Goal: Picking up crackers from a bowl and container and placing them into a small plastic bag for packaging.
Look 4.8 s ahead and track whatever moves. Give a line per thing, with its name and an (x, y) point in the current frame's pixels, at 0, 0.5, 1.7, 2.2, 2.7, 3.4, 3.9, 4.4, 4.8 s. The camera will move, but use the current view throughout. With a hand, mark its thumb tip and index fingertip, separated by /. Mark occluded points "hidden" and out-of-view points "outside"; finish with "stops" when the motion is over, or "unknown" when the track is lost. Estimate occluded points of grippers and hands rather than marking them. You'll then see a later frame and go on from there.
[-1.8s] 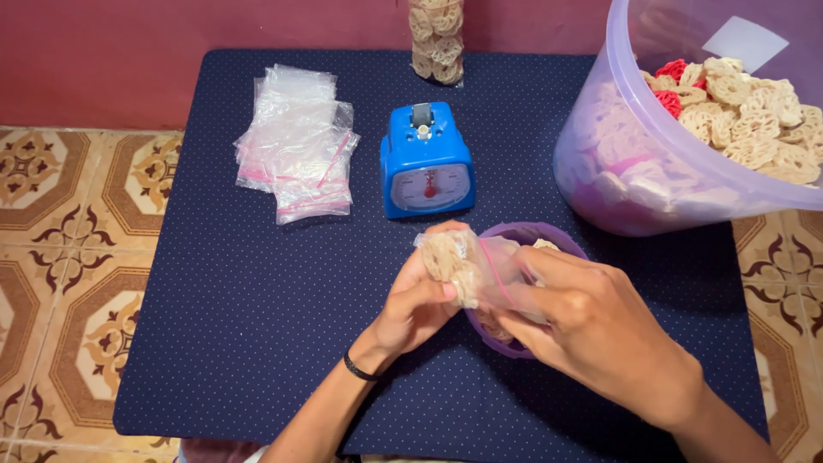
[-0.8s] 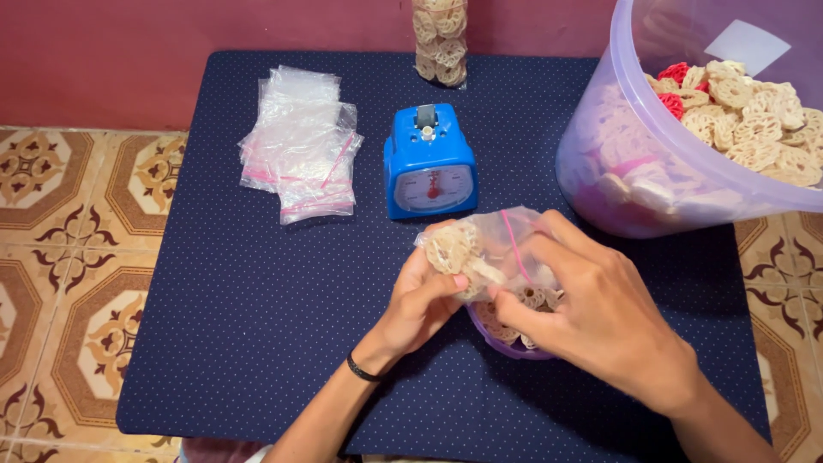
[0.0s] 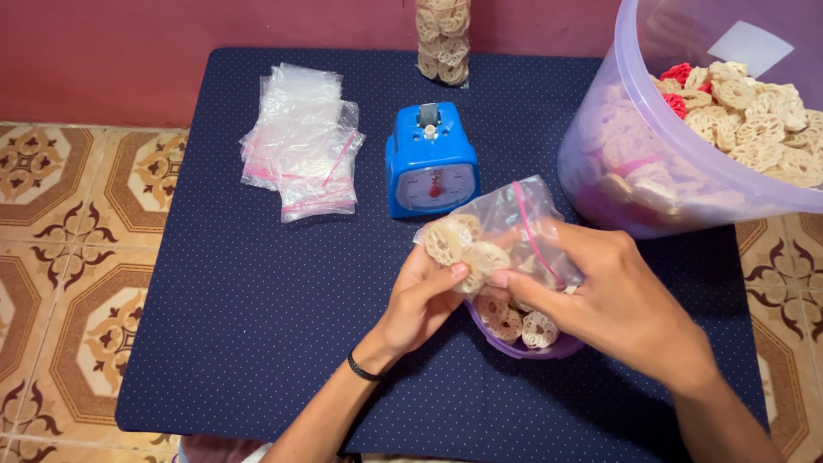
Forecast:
clear zip bag with pink seal, partly filled with crackers: (495, 240) (493, 238) (485, 242) (486, 240) (474, 247) (472, 246) (473, 240) (469, 237) (466, 239)
round whitish lattice cracker: (486, 258) (485, 260) (475, 269) (477, 267) (470, 282) (465, 279) stops
left hand: (468, 270)/(477, 225) (470, 271)/(472, 223) (454, 259)/(460, 216) (455, 258)/(465, 221) (464, 270)/(460, 216) (449, 265)/(456, 221) (450, 260)/(464, 215) (451, 261)/(458, 207) (450, 261)/(460, 210)
right hand: (502, 283)/(498, 244) (504, 267)/(496, 260) (494, 276)/(516, 266) (496, 292)/(505, 253) (502, 293)/(470, 269) (491, 300)/(482, 278) (489, 294)/(483, 270) (486, 297)/(489, 255) (495, 295)/(465, 252)

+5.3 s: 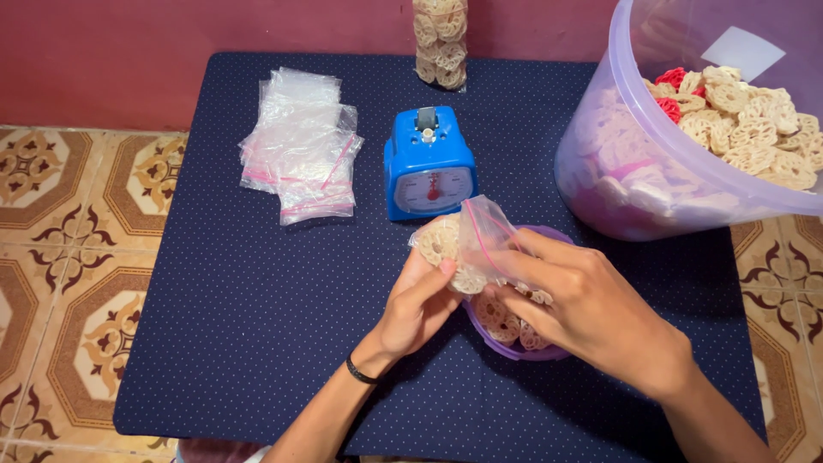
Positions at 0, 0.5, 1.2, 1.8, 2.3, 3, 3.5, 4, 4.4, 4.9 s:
clear zip bag with pink seal, partly filled with crackers: (465, 244) (466, 249) (480, 241) (493, 250) (505, 231) (501, 250) (498, 255) (503, 247) (499, 253) (486, 268)
round whitish lattice cracker: (468, 278) (466, 281) (470, 268) (496, 263) (506, 274) hidden hidden hidden hidden hidden
left hand: (454, 261)/(469, 216) (453, 263)/(467, 216) (446, 277)/(467, 216) (463, 272)/(469, 221) (481, 288)/(475, 228) (486, 284)/(475, 231) (487, 282)/(476, 231) (493, 288)/(480, 230) (490, 287)/(481, 229) (455, 259)/(458, 257)
right hand: (493, 297)/(470, 262) (490, 300)/(470, 266) (503, 288)/(488, 266) (545, 263)/(517, 253) (540, 248)/(518, 227) (532, 285)/(509, 271) (537, 281)/(514, 275) (517, 288)/(504, 226) (519, 290)/(496, 233) (502, 300)/(479, 250)

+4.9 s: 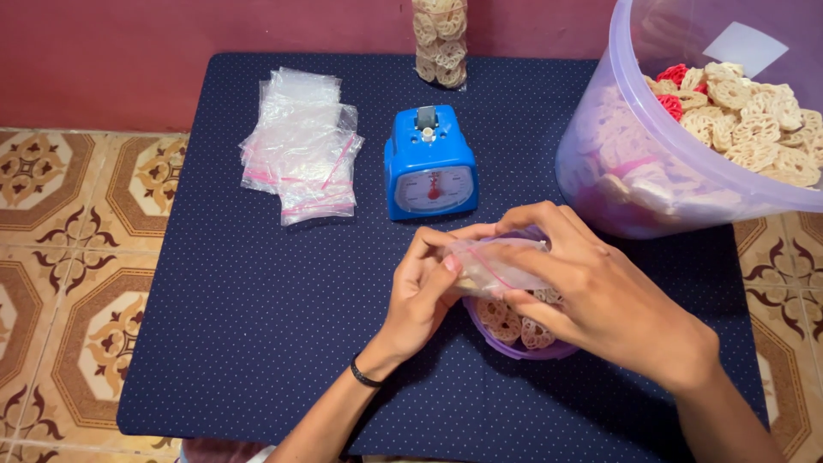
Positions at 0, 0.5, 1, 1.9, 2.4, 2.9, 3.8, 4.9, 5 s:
clear zip bag with pink seal, partly filled with crackers: (486, 268) (482, 277) (468, 285) (469, 286) (466, 285) (476, 289) (480, 267) (486, 271) (488, 274)
left hand: (455, 259)/(458, 256) (452, 262)/(452, 262) (443, 266)/(443, 266) (443, 265)/(444, 268) (441, 263)/(442, 264) (448, 270)/(449, 274) (422, 258)/(460, 241) (474, 288)/(481, 222) (468, 284)/(478, 222)
right hand: (501, 300)/(478, 250) (490, 310)/(472, 259) (467, 324)/(469, 278) (469, 327)/(456, 285) (473, 330)/(457, 278) (473, 334)/(455, 295) (490, 283)/(491, 275) (521, 331)/(503, 252) (530, 346)/(504, 260)

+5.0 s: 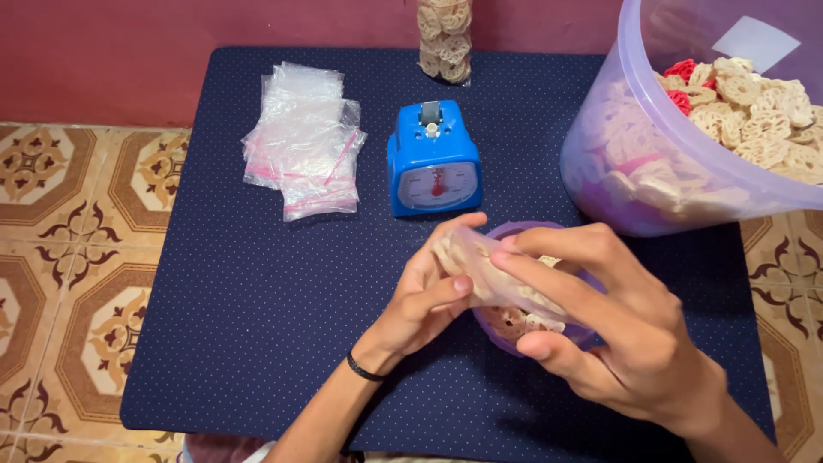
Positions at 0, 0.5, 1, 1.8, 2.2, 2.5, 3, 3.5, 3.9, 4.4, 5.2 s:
clear zip bag with pink seal, partly filled with crackers: (491, 273) (478, 282) (474, 282) (474, 252) (454, 244) (458, 246) (446, 230) (464, 235) (470, 237) (474, 240) (497, 253)
left hand: (471, 283)/(482, 220) (459, 287)/(469, 230) (453, 279)/(465, 230) (442, 248)/(454, 221) (430, 236)/(441, 215) (434, 237)/(442, 215) (426, 227)/(424, 232) (414, 220)/(453, 204) (415, 223)/(456, 204) (428, 244)/(457, 210) (448, 255)/(465, 222)
right hand: (534, 346)/(509, 259) (509, 317)/(497, 303) (498, 318)/(499, 296) (589, 296)/(573, 252) (562, 280)/(548, 251) (543, 294)/(526, 270) (518, 317)/(527, 305) (499, 311)/(514, 315) (492, 322)/(497, 315) (498, 324)/(506, 321) (582, 256)/(602, 249)

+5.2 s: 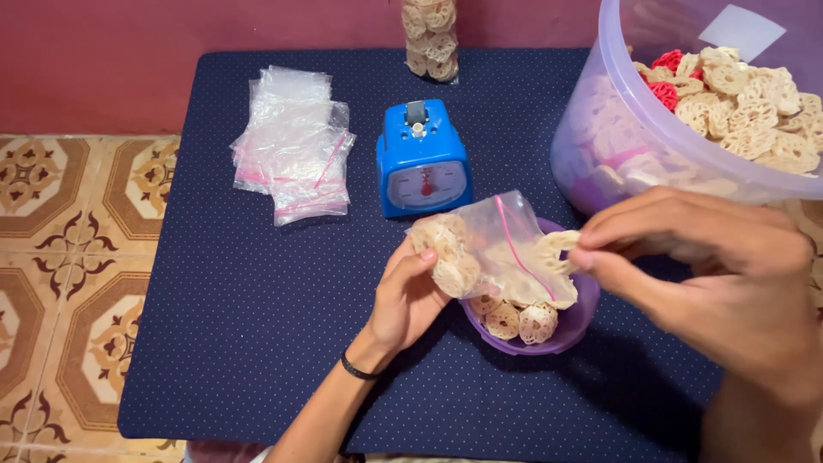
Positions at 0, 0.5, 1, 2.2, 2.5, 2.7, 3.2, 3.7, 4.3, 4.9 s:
clear zip bag with pink seal, partly filled with crackers: (486, 251) (480, 265) (478, 257) (470, 245) (466, 247) (462, 246) (458, 241) (454, 252) (451, 256) (437, 256)
round beige lattice cracker: (556, 252) (530, 255) (506, 257) (479, 249) (474, 241) (473, 243) (465, 257) (447, 268) (439, 268) (429, 269)
left hand: (436, 254)/(454, 220) (460, 266)/(470, 228) (454, 264)/(460, 223) (448, 258)/(451, 218) (448, 263)/(449, 217) (447, 264)/(440, 217) (415, 220)/(434, 215) (417, 217)/(434, 218) (411, 214)/(432, 225) (391, 215)/(435, 220)
right hand: (565, 252)/(583, 245) (519, 271)/(518, 258) (534, 266)/(538, 245) (493, 239)/(504, 232) (494, 231)/(498, 232) (490, 236)/(497, 235) (472, 246)/(484, 244) (498, 267)/(484, 253) (488, 280)/(466, 257) (493, 277)/(445, 263)

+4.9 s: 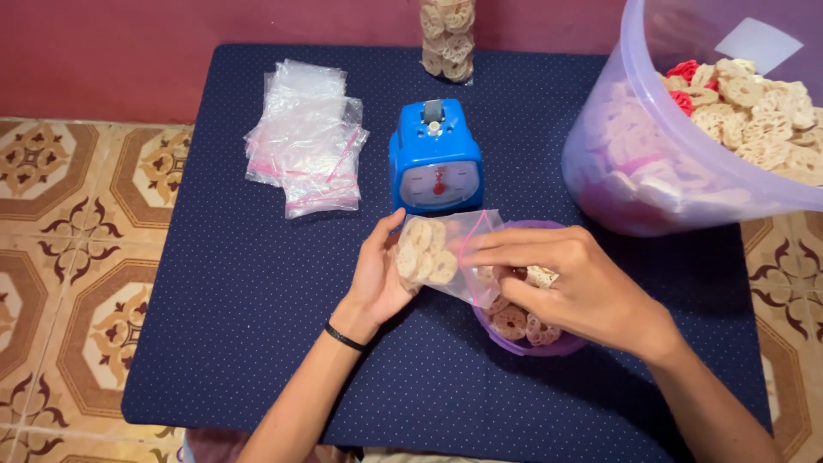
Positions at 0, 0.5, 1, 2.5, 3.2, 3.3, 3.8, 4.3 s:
round beige lattice cracker: hidden hidden hidden (463, 265) (462, 266) (465, 267) (445, 266) (444, 264)
left hand: (405, 212)/(447, 219) (423, 226)/(447, 228) (423, 217)/(445, 223) (423, 232)/(441, 223) stops
right hand: (508, 277)/(461, 261) (523, 263)/(491, 253) (506, 286)/(494, 279) (479, 281)/(470, 252) (481, 298)/(472, 268) (490, 285)/(494, 269) (476, 321)/(453, 286) (472, 332)/(442, 290)

